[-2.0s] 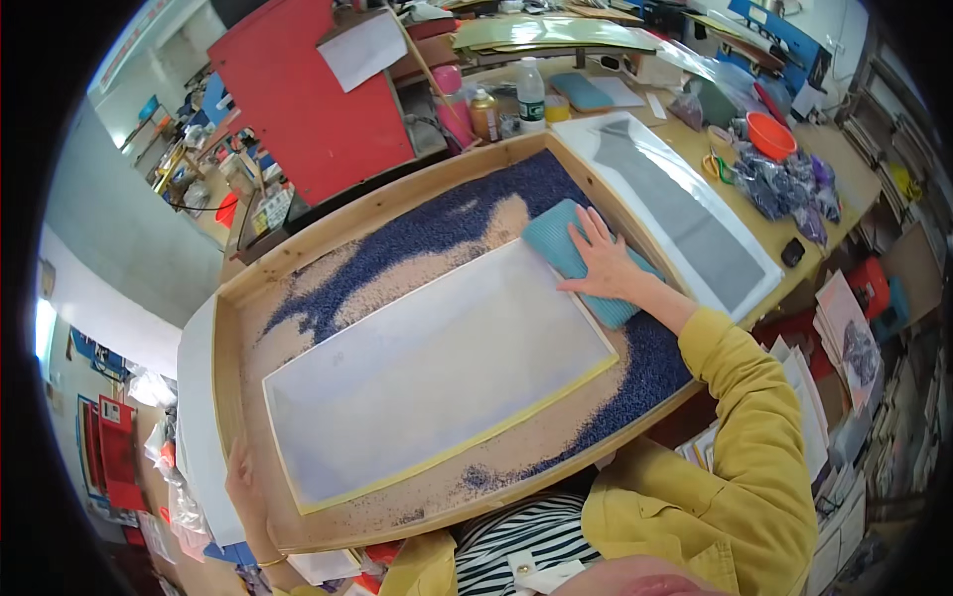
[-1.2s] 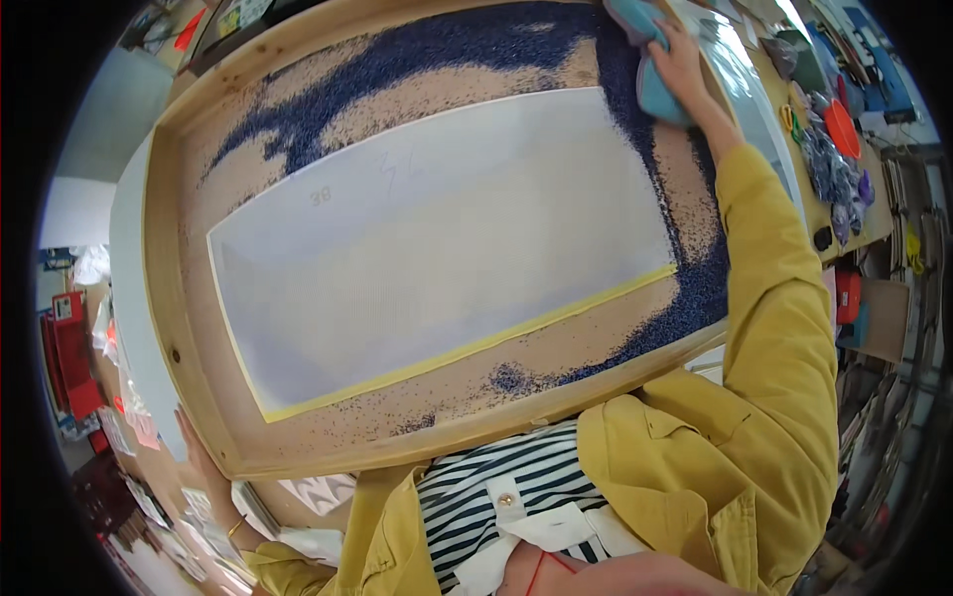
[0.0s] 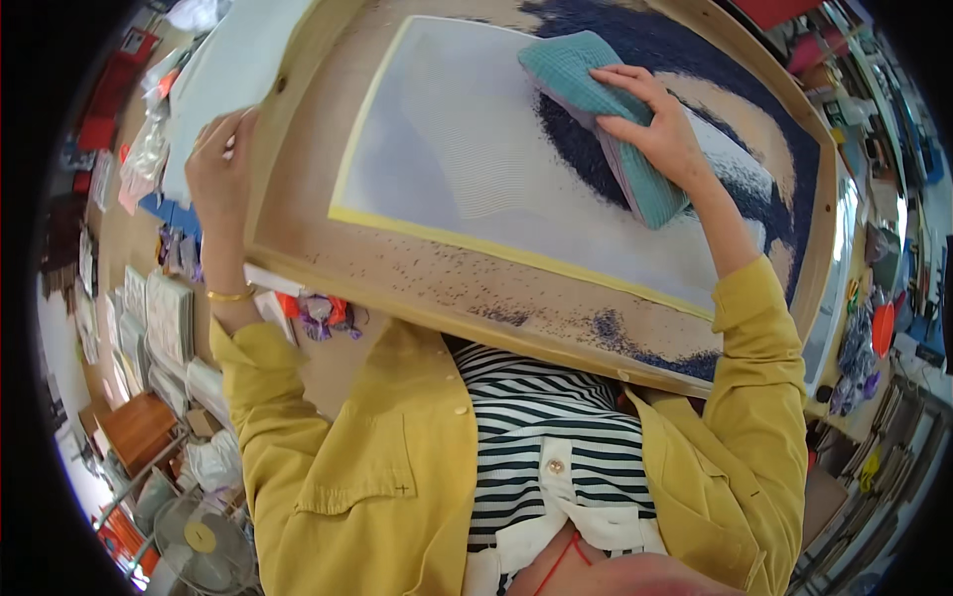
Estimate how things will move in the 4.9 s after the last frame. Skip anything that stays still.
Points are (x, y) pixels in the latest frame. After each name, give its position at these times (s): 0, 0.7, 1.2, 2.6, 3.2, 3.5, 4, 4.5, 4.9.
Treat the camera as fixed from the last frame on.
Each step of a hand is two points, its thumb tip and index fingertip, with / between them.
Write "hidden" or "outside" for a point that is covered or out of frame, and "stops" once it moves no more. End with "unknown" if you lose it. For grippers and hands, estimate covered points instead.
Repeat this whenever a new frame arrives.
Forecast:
teal knitted pad: (614, 125) (482, 194) (508, 189) (597, 153) (479, 172) (585, 140) (520, 151) (576, 125) (520, 93)
large white sheet: (226, 77) (184, 165) (180, 168) (186, 150) (190, 143) (187, 140) (196, 123) (198, 117) (189, 128)
left hand: (250, 119)/(251, 109) (268, 115)/(271, 115) (287, 127)/(270, 121) (276, 126)/(269, 112) (276, 121)/(271, 113) (278, 123)/(272, 109) (276, 122)/(272, 111) (276, 121)/(272, 115) (279, 117)/(278, 107)
right hand: (610, 119)/(599, 74) (469, 212)/(436, 181) (478, 188)/(455, 147) (575, 145)/(575, 103) (453, 183)/(435, 161) (553, 143)/(554, 92) (470, 152)/(466, 103) (538, 110)/(525, 90) (475, 101)/(448, 81)

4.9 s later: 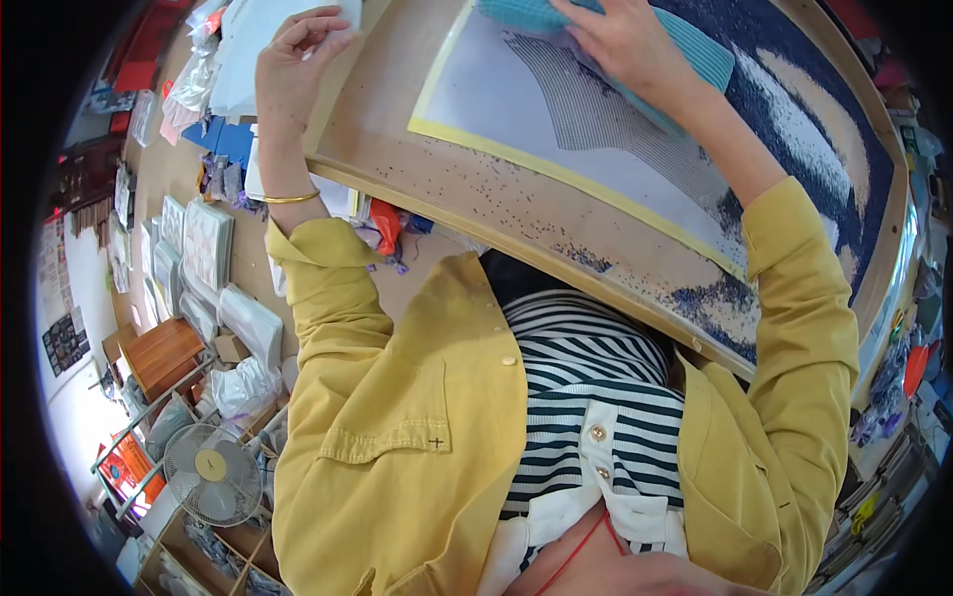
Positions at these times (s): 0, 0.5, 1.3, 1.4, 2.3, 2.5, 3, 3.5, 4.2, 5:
teal knitted pad: (625, 42) outside (622, 25) (631, 48) (655, 41) (600, 55) (540, 29) (599, 46) (570, 33) outside
large white sheet: (250, 39) (263, 33) (259, 32) (262, 29) (276, 7) (266, 15) (272, 12) (271, 15) (269, 17) (282, 4)
left hand: (355, 33)/(355, 23) (359, 37)/(355, 31) (345, 35)/(346, 33) (343, 32)/(345, 32) (344, 23)/(346, 27) (339, 34)/(341, 37) stops
right hand: (577, 42)/(549, 18) (509, 1)/outside (584, 17)/outside (605, 33)/(577, 4) (628, 34)/outside (570, 69)/(553, 42) (514, 30)/(486, 10) (572, 60)/(545, 23) (534, 44)/(519, 17) outside

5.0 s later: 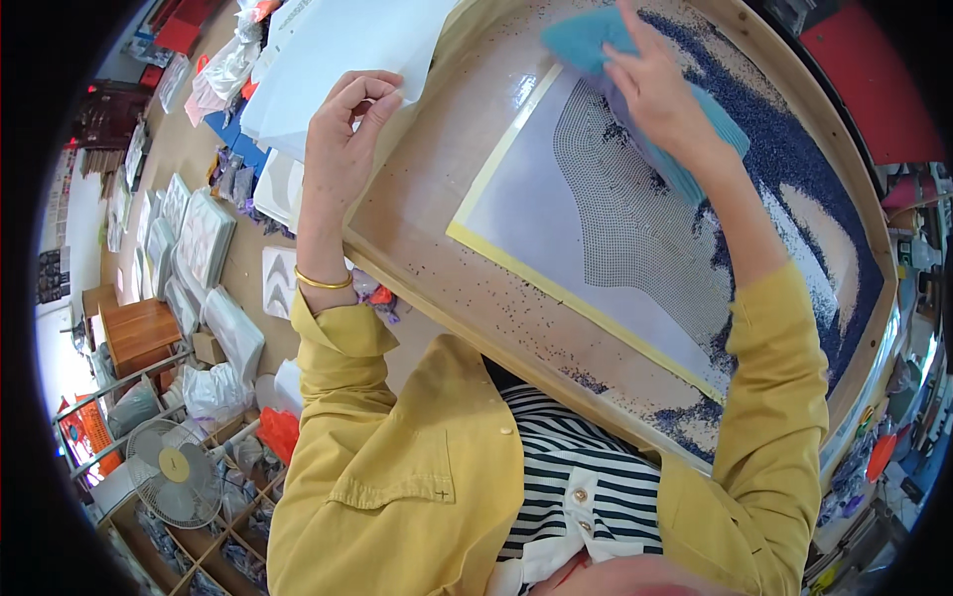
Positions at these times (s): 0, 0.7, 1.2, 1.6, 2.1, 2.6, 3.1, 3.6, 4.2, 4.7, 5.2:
teal knitted pad: (652, 98) (679, 161) (677, 138) (707, 156) stops
large white sheet: (343, 48) (336, 50) (334, 50) (330, 61) (321, 67) (318, 64) (325, 57) (328, 53) (320, 65) stops
left hand: (397, 99)/(398, 107) (401, 96)/(400, 101) (418, 116)/(403, 109) (420, 113)/(403, 114) (419, 111)/(406, 109) stops
right hand: (601, 55)/(601, 44) (645, 108)/(646, 88) (619, 83)/(642, 52) (621, 128)/(617, 117) (626, 122)/(618, 117) (624, 124)/(612, 115) (621, 129)/(609, 116) (628, 125)/(615, 114) (619, 130)/(606, 118) (646, 116)/(640, 112) (653, 127)/(647, 122)

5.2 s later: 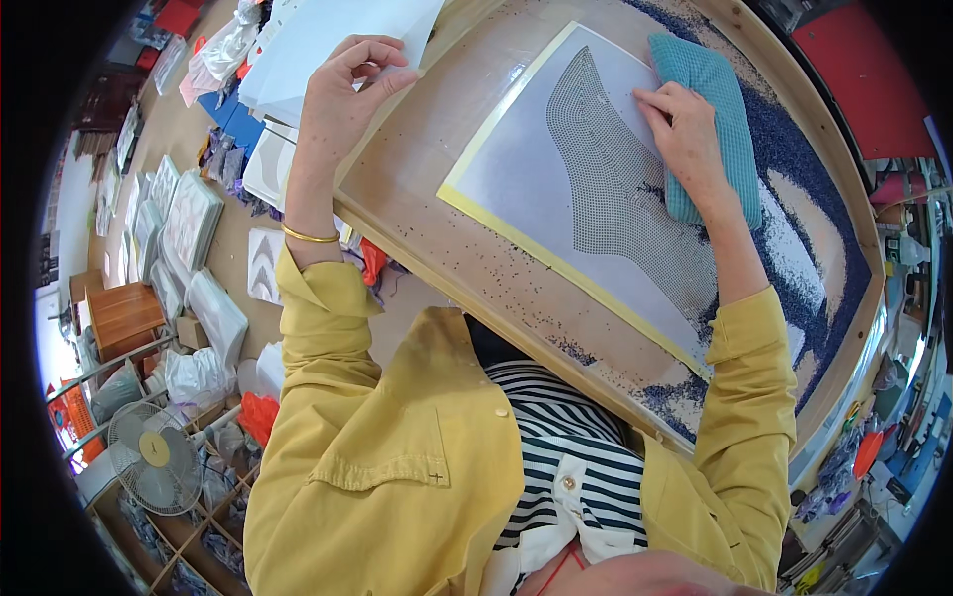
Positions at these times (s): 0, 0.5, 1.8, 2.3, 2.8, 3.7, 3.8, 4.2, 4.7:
teal knitted pad: (706, 128) (706, 128) (722, 156) (607, 104) (611, 118) (718, 184) (728, 213) (643, 237) (722, 268)
large white sheet: (325, 27) (325, 26) (333, 23) (342, 20) (339, 25) (321, 37) (317, 40) (319, 38) (343, 19)
left hand: (413, 73)/(404, 71) (413, 75)/(403, 73) (408, 66)/(406, 64) (410, 68)/(405, 69) (408, 70)/(404, 72) (411, 59)/(412, 57) (400, 62)/(401, 59) stops
right hand: (645, 107)/(639, 103) (650, 108)/(647, 105) (712, 123)/(728, 95) (567, 80)/(574, 43) (570, 89)/(571, 53) (691, 137)/(729, 120) (705, 170)/(737, 153) (638, 196)/(657, 163) (708, 228)/(737, 213)

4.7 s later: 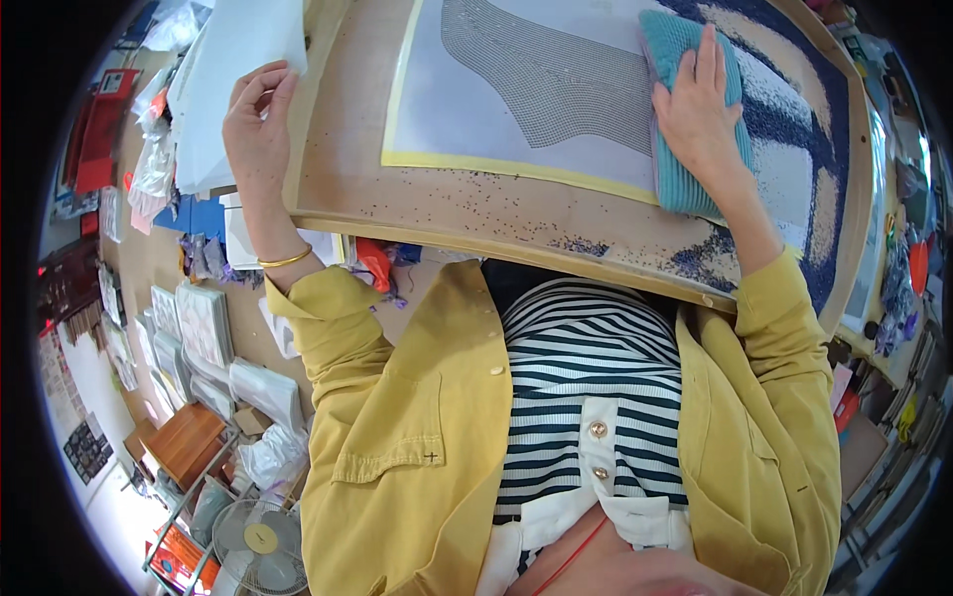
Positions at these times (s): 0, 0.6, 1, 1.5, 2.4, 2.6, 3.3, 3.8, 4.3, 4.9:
teal knitted pad: (695, 113) (673, 103) (580, 90) (677, 127) (724, 131) (684, 132) (676, 131) (753, 119) (726, 65) (755, 164)
large white sheet: (226, 72) (240, 53) (227, 71) (229, 75) (265, 19) (255, 24) (266, 11) (274, 5) outside outside
right hand: (662, 81)/(684, 56) (657, 89)/(657, 45) (544, 79)/(537, 28) (636, 92)/(654, 59) (708, 104)/(711, 66) (649, 92)/(651, 52) (633, 104)/(638, 67) (722, 81)/(734, 60) (692, 33)/(704, 13) (748, 133)/(761, 107)

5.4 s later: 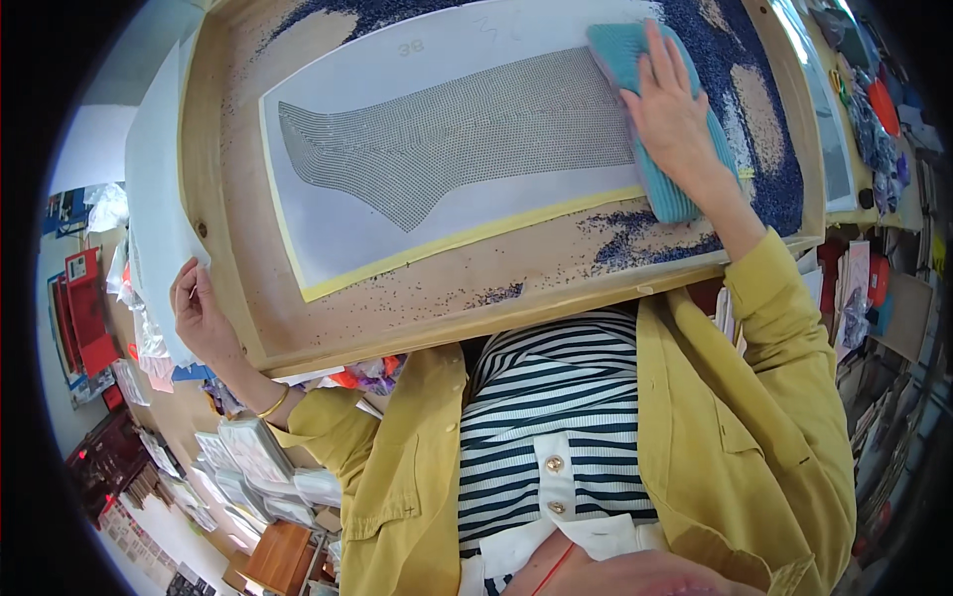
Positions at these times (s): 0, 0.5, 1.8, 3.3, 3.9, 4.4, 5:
teal knitted pad: (664, 119) (684, 155) (606, 130) (584, 102) (643, 90) (709, 67) (688, 148)
right hand: (626, 82)/(637, 55) (639, 126)/(657, 88) (566, 106)/(562, 66) (554, 83)/(547, 43) (611, 39)/(621, 7) (678, 38)/(695, 15) (659, 121)/(671, 84)

